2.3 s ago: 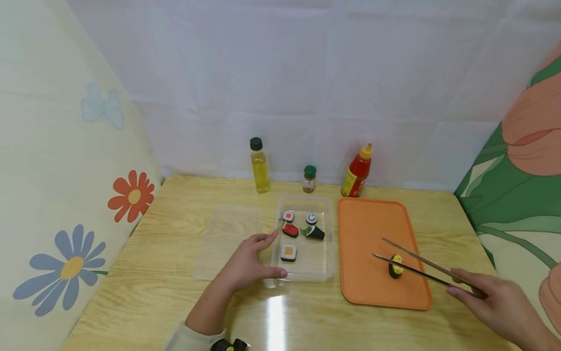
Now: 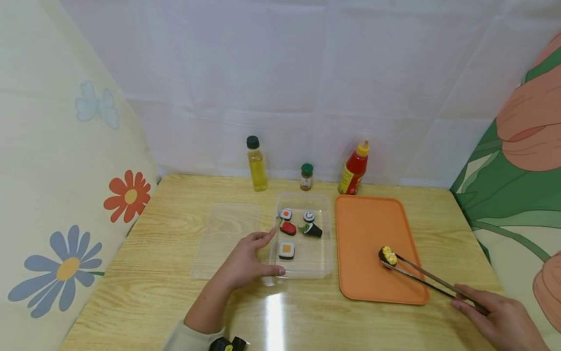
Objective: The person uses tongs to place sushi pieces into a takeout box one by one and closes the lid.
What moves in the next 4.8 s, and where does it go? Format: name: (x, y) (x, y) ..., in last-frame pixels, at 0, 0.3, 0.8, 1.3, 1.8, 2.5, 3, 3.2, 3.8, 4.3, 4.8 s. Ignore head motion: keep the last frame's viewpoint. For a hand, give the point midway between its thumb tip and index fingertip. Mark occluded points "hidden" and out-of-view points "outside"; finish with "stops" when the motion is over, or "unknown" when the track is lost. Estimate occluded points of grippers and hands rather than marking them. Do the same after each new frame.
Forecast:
yellow corn sushi piece: (387, 256) (387, 255) (383, 249) (375, 244) (362, 240) (346, 233) (330, 236) (323, 238) (314, 240) (311, 242) (308, 244)
metal tongs: (437, 284) (435, 283) (431, 276) (423, 269) (410, 261) (395, 249) (381, 246) (371, 246) (359, 244) (352, 241) (347, 237)
right hand: (431, 292) (430, 291) (430, 285) (422, 277) (411, 270) (394, 258) (381, 256) (373, 255) (360, 247) (353, 242) (344, 236)

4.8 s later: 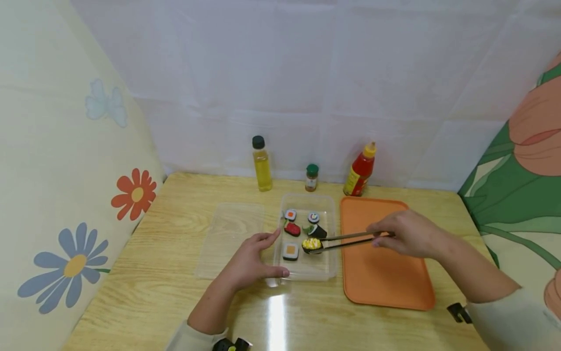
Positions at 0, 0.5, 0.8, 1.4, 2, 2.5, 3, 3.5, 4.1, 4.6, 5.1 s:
metal tongs: (352, 240) (341, 240) (341, 238) (353, 237) (360, 241) (366, 243) (377, 243) (391, 243) (415, 243) (435, 245) (451, 245)
right hand: (349, 239) (338, 236) (337, 235) (348, 235) (357, 239) (364, 244) (374, 248) (389, 252) (411, 254) (430, 255) (445, 257)

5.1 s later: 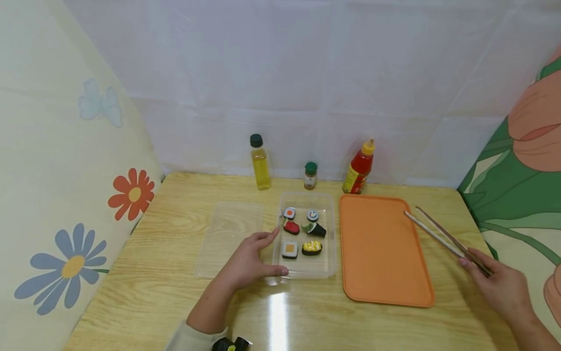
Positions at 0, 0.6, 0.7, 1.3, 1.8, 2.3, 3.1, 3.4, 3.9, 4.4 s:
metal tongs: (451, 242) (456, 246) (456, 246) (455, 251) (455, 252) stops
right hand: (445, 254) (452, 256) (452, 256) (446, 260) (443, 262) (441, 255) (392, 241) (374, 241) (345, 243) (324, 246)

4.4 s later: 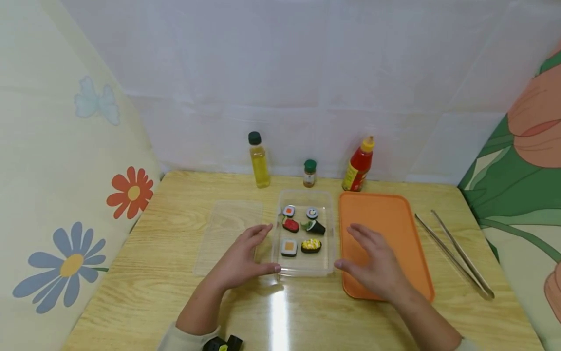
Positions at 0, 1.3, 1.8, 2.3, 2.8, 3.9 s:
left hand: (259, 243) (197, 244) (181, 250) (182, 255) (187, 255) (173, 236)
right hand: (323, 244) (247, 265) (220, 276) (219, 273) (224, 274) (235, 245)

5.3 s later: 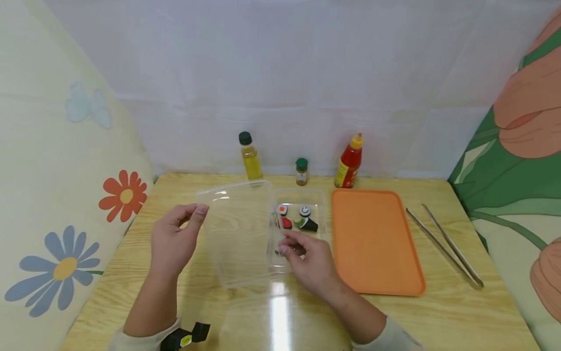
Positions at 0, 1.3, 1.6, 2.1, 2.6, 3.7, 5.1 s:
clear plastic lid: (242, 232) (296, 222) (297, 225) stops
left hand: (191, 209) (252, 212) (254, 215) (254, 217) (256, 217) (253, 197) (258, 190)
right hand: (263, 238) (307, 227) (307, 228) (306, 227) (306, 228) (305, 201) (304, 193)

